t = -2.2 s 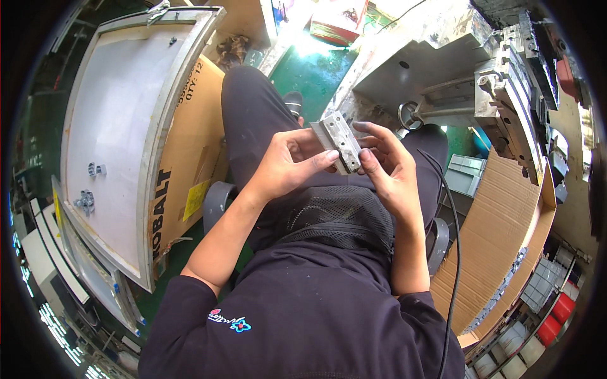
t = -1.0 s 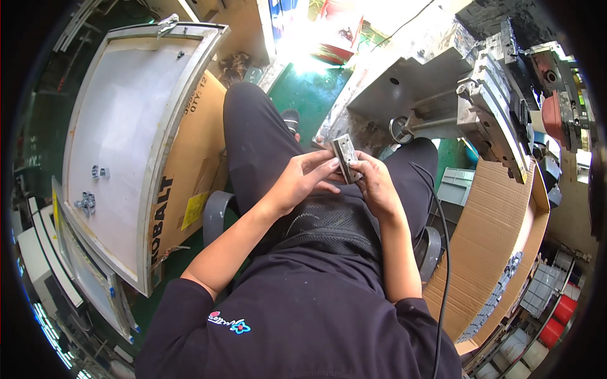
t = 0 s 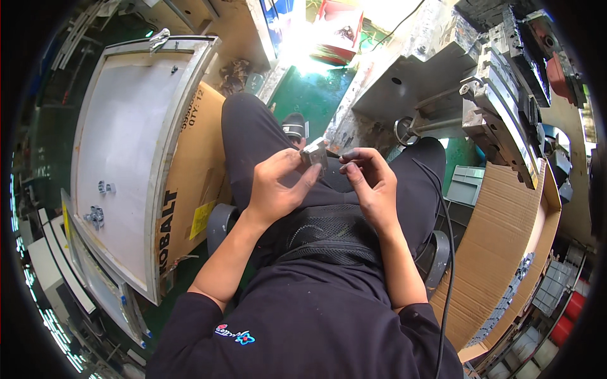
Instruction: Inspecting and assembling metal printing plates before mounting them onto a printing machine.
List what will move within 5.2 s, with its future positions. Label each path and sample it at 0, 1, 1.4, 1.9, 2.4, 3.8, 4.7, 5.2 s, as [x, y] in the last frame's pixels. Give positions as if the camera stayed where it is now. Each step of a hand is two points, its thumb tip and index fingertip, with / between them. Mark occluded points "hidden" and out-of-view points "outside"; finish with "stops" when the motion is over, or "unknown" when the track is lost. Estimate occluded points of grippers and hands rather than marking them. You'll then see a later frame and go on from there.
large perforated metal plate: [314, 153] [335, 181] [327, 171] [307, 148] [322, 168] [317, 174] [250, 135] [234, 143]
narrow metal bar: [336, 156] [349, 167] [356, 165] [364, 163] [348, 150] [337, 154] [337, 57] [322, 131]
left hand: [312, 169]/[312, 159] [328, 193]/[338, 168] [325, 188]/[328, 164] [301, 150]/[312, 140] [321, 175]/[327, 160] [309, 157]/[322, 163] [239, 125]/[257, 127] [228, 138]/[235, 144]
right hand: [348, 166]/[348, 157] [337, 191]/[350, 166] [333, 189]/[345, 175] [353, 172]/[363, 163] [326, 189]/[349, 147] [317, 204]/[339, 154] [354, 53]/[325, 61] [322, 128]/[323, 133]

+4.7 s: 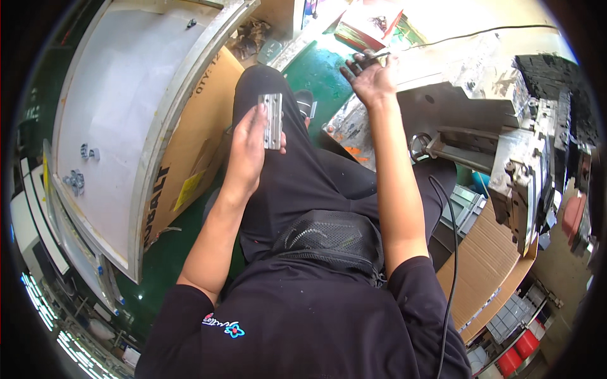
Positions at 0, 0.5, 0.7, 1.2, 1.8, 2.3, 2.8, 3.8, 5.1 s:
large perforated metal plate: [271, 121] [249, 125] [233, 129] [226, 134] [225, 133] [239, 128] [264, 95] [340, 192] [339, 199]
narrow metal bar: [379, 55] [329, 115] [324, 108] [313, 115] [316, 111] [334, 105] [360, 98] hidden hidden
narrow metal bar: [313, 110] [313, 110] [313, 110] [314, 113] [316, 116] [326, 107] [345, 95] [382, 210] [387, 214]
left hand: [262, 108]/[280, 113] [244, 118]/[249, 124] [224, 117]/[227, 127] [221, 117]/[213, 133] [219, 113]/[209, 130] [229, 116]/[228, 124] [257, 84]/[263, 94] [350, 179]/[346, 186] [344, 198]/[348, 203]
right hand: [398, 57]/[366, 56] [331, 112]/[331, 117] [323, 111]/[325, 109] [315, 124]/[315, 108] [315, 121]/[320, 108] [325, 116]/[325, 111] [349, 104]/[357, 102] [354, 211]/[358, 200] [353, 211]/[363, 199]

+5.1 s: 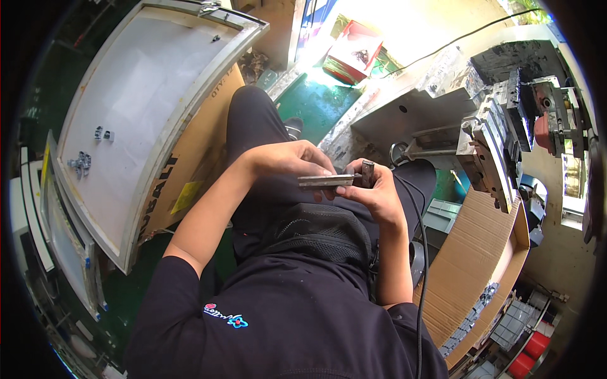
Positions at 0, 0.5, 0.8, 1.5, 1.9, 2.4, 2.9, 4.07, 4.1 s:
large perforated metal plate: [326, 181] [354, 200] [347, 151] [345, 145] [344, 145] [345, 147] [342, 147] stops
narrow metal bar: [367, 173] [391, 173] [384, 161] [386, 169] [385, 170] stops
left hand: [330, 176]/[335, 186] [354, 188]/[363, 200] [340, 148]/[340, 159] [331, 138]/[333, 146] [332, 138]/[334, 143] [333, 140]/[337, 140] [331, 141]/[330, 144] [336, 152]/[334, 145] [336, 152]/[334, 145]
right hand: [340, 191]/[347, 180] [361, 199]/[369, 181] [371, 154]/[358, 155] [363, 162]/[358, 162] [362, 163]/[356, 162] stops

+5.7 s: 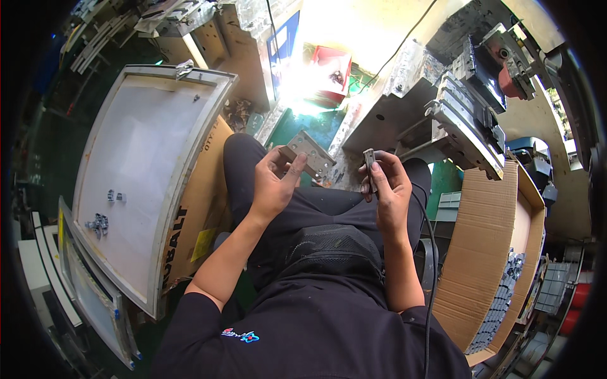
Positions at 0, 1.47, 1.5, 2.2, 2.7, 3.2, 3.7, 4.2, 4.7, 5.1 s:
narrow metal bar: [371, 169] [335, 173] [335, 174] [341, 164] [347, 167] [358, 164] [330, 164] [320, 152] stops
left hand: [306, 156]/[303, 157] [304, 157]/[302, 157] [304, 158]/[302, 157] [303, 158]/[302, 156] [304, 158]/[301, 156] [305, 160]/[303, 159] [316, 167]/[315, 161] [314, 163]/[316, 158] [306, 157]/[308, 154] [310, 161]/[310, 156]
right hand: [375, 166]/[372, 157] [337, 176]/[336, 169] [337, 176]/[337, 169] [343, 169]/[344, 161] [351, 167]/[347, 167] [359, 166]/[358, 160] [338, 166]/[339, 153] [332, 157]/[335, 148] [332, 181]/[339, 160] [331, 184]/[335, 162]

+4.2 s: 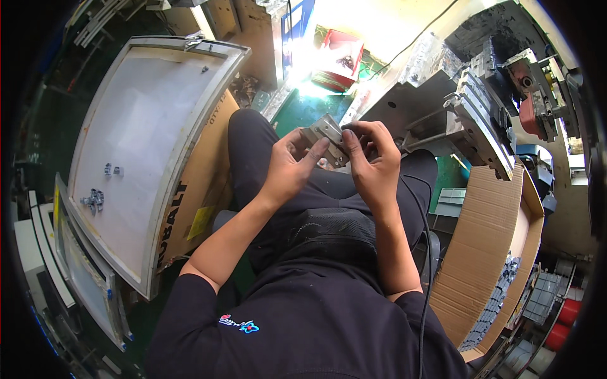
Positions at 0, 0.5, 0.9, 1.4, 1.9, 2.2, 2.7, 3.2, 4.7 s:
large perforated metal plate: [323, 142] [321, 135] [323, 136] [326, 136] [334, 135] [334, 136] [338, 136] [341, 140] [339, 158]
narrow metal bar: [334, 132] [330, 130] [331, 132] [333, 131] [338, 130] [338, 131] [340, 131] [353, 133] hidden
left hand: [327, 143]/[328, 138] [318, 136]/[320, 134] [322, 141]/[322, 136] [322, 140]/[321, 130] [311, 140]/[319, 123] [306, 138]/[317, 126] [315, 137]/[321, 126] [311, 134]/[324, 136] [327, 165]/[339, 181]
right hand: [346, 139]/[350, 129] [343, 163]/[353, 142] [342, 166]/[349, 143] [346, 163]/[353, 141] [355, 159]/[358, 140] [353, 160]/[358, 141] [353, 158]/[360, 140] [371, 149]/[375, 136] [346, 167]/[348, 148]

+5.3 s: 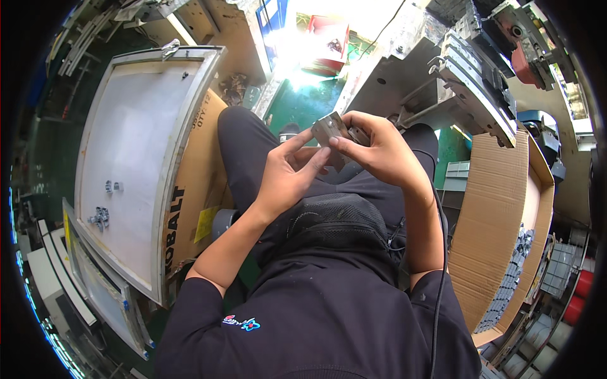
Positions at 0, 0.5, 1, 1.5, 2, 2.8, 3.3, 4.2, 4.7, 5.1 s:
large perforated metal plate: [333, 138] [330, 138] [331, 142] [334, 143] [340, 140] [337, 142] [334, 143] [337, 152] stops
narrow metal bar: [359, 136] [359, 134] [356, 137] [360, 139] [368, 139] [361, 141] [357, 141] [360, 151] [362, 150] hidden
left hand: [326, 154]/[322, 128] [320, 149]/[318, 129] [322, 149]/[323, 138] [322, 147]/[324, 139] [321, 142]/[325, 135] [324, 144]/[325, 135] [321, 141]/[324, 136] [326, 151]/[328, 144] stops
right hand: [335, 143]/[337, 135] [334, 139]/[337, 131] [337, 142]/[339, 129] [340, 143]/[344, 131] [348, 140]/[351, 130] [343, 142]/[345, 131] [341, 142]/[341, 132] [342, 155]/[344, 142] [343, 156]/[344, 144] [339, 158]/[341, 148]

